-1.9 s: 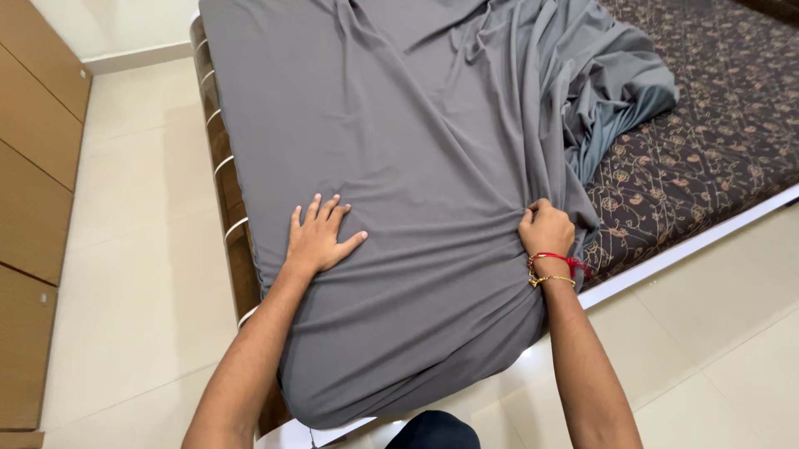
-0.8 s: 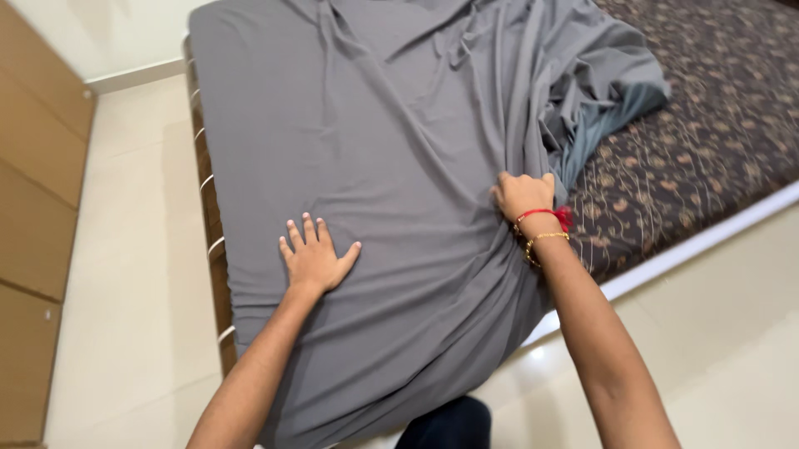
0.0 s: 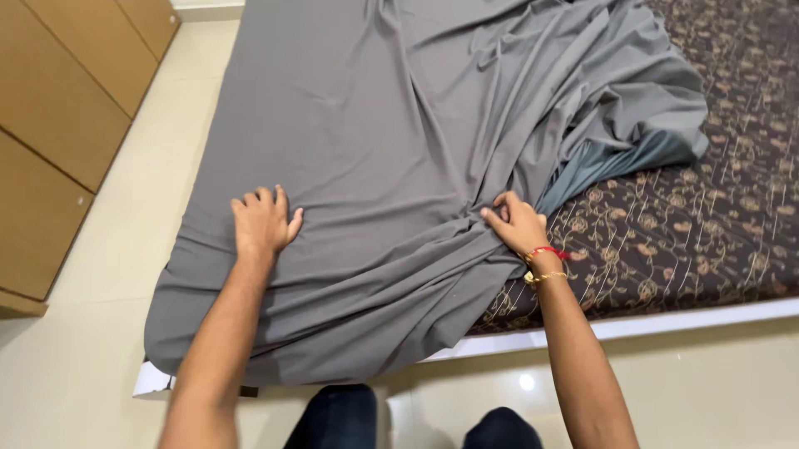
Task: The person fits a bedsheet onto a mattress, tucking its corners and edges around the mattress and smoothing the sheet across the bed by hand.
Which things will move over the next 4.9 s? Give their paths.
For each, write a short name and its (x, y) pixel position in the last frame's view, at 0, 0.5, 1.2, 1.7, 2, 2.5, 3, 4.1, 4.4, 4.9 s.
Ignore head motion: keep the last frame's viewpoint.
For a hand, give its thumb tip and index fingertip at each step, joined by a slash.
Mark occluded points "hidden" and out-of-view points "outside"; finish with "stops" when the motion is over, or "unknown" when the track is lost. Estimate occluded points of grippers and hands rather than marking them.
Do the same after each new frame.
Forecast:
grey bedsheet: (412, 143) (410, 148) (395, 143) (392, 151) (390, 153) (391, 160) (411, 173) (406, 170) stops
left hand: (302, 208)/(275, 186) (340, 246)/(318, 214) (342, 241)/(320, 208) (351, 254)/(323, 208) (352, 252)/(322, 207) (353, 251)/(323, 208) (353, 247)/(323, 207) (344, 247)/(313, 205) (343, 248)/(313, 205) (291, 272)/(279, 236)
right hand: (487, 217)/(501, 212) (501, 229)/(502, 225) (507, 262)/(481, 246) (578, 285)/(565, 271) (534, 270)/(562, 258) (539, 241)/(537, 239) (631, 317)/(648, 303) (503, 315)/(500, 304) (514, 334)/(517, 321) (503, 344)/(513, 343)

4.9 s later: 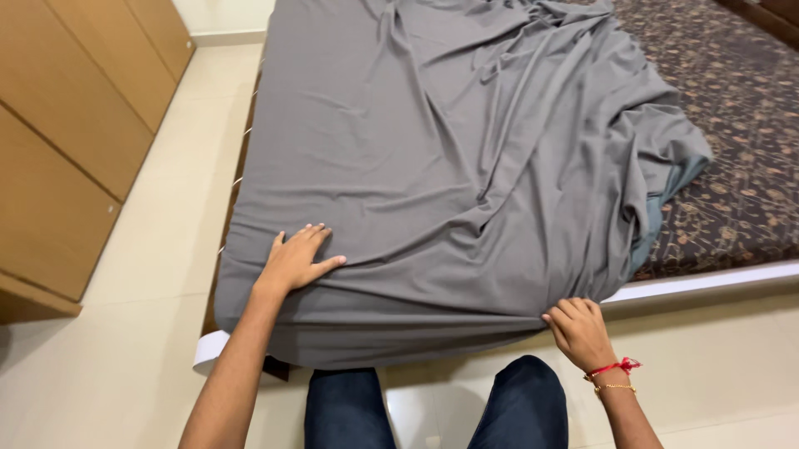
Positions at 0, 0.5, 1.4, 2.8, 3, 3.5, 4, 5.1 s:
grey bedsheet: (443, 160) (462, 169) (459, 169) (441, 173) (441, 174) (443, 172) (454, 184) (446, 184)
left hand: (341, 260)/(324, 231) (320, 330)/(314, 306) (276, 333)/(234, 314) (254, 323)/(223, 283) (253, 315)/(227, 276) (266, 342)/(240, 294) (264, 346)/(249, 309) (244, 317)/(236, 310)
right hand: (542, 312)/(551, 310) (513, 330)/(521, 328) (455, 358)/(455, 330) (385, 355)/(373, 338) (339, 365)/(348, 324) (295, 426)/(317, 364) (273, 409)/(288, 358) (405, 329)/(412, 306)

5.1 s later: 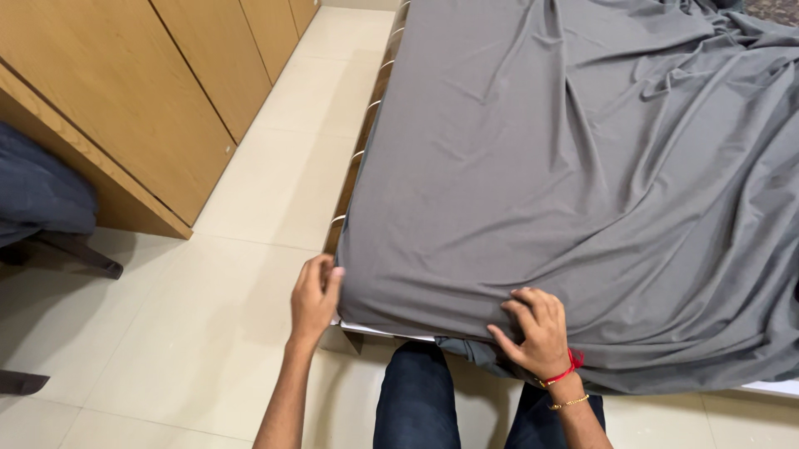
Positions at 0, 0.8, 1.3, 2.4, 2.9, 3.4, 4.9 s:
grey bedsheet: (581, 181) (597, 169) (579, 174) (571, 175) (559, 182) (561, 183) (585, 190)
left hand: (339, 269)/(331, 260) (444, 255)/(429, 209) (441, 255)/(427, 208) (299, 255)/(291, 252) (306, 291)/(313, 293) (320, 322)/(301, 282) (452, 317)/(466, 305)
right hand: (495, 321)/(509, 300) (589, 255)/(599, 257) (594, 251)/(623, 258) (629, 275)/(648, 281) (650, 271)/(656, 284) (649, 274)/(659, 288) (514, 361)/(509, 347)

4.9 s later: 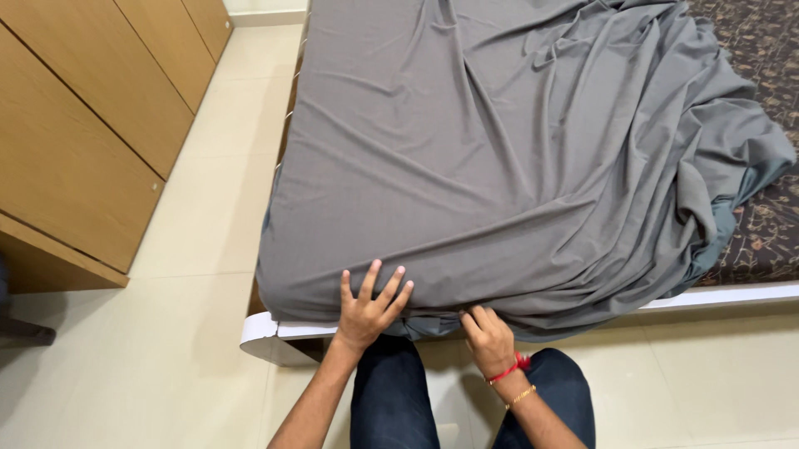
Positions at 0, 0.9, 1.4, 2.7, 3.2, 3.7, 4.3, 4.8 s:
grey bedsheet: (499, 156) (504, 152) (500, 154) (475, 157) (479, 158) (473, 162) (464, 169) (467, 168)
left hand: (401, 294)/(410, 280) (394, 305)/(403, 293) (390, 319)/(393, 314) (295, 333)/(298, 325) (316, 327)/(312, 324) (327, 345)/(317, 327) (322, 340)/(311, 328) (279, 321)/(271, 313)
right hand: (468, 325)/(461, 313) (402, 357)/(415, 320) (487, 319)/(493, 313) (422, 319)/(410, 310) (405, 339)/(413, 317) (385, 361)/(406, 323) (330, 362)/(340, 327) (313, 372)/(320, 325)

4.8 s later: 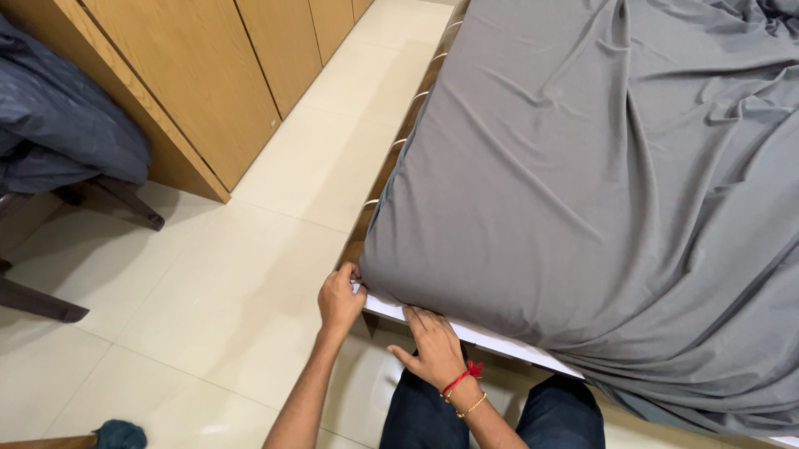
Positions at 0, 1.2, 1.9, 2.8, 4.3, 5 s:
grey bedsheet: (612, 200) (623, 199) (620, 193) (633, 191) (625, 183) (695, 175)
left hand: (361, 286)/(356, 276) (370, 256)/(370, 252) (386, 255)/(380, 247) (368, 258)/(370, 233) (579, 243)/(561, 198) (625, 242)/(595, 196)
right hand: (389, 347)/(406, 306) (509, 282)/(532, 254) (504, 289)/(529, 259) (506, 294)/(529, 270) (659, 265)/(710, 262) (736, 271)/(765, 267)

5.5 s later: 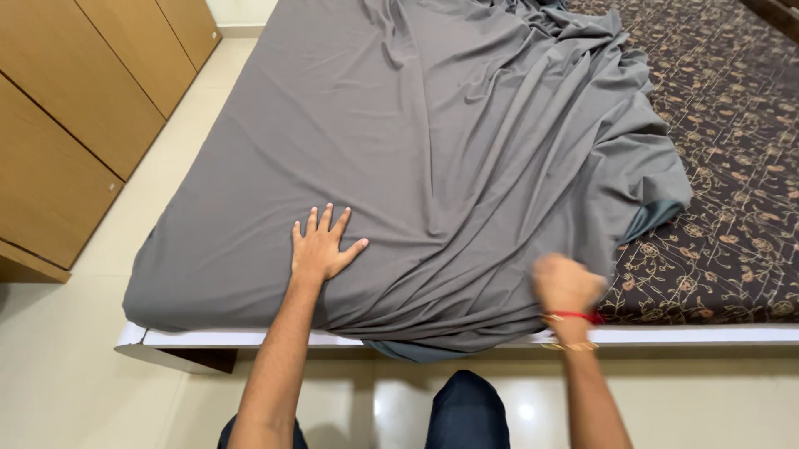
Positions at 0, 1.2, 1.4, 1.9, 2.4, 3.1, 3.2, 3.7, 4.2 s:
grey bedsheet: (412, 168) (405, 175) (409, 181) (438, 178) (455, 178) (451, 183) stops
left hand: (367, 244)/(345, 209) (390, 246)/(364, 210) (450, 236)/(429, 203) (466, 231)/(445, 198) (448, 223)/(431, 192) (460, 234)/(443, 199) (461, 235)/(445, 202) stops
right hand: (535, 259)/(560, 269) (607, 293)/(630, 280) (612, 267)/(656, 252) (674, 257)/(721, 243) (724, 287)/(760, 261) (705, 236)/(726, 212) (664, 224)/(687, 203) (695, 231)/(703, 227) (695, 242)/(691, 221)

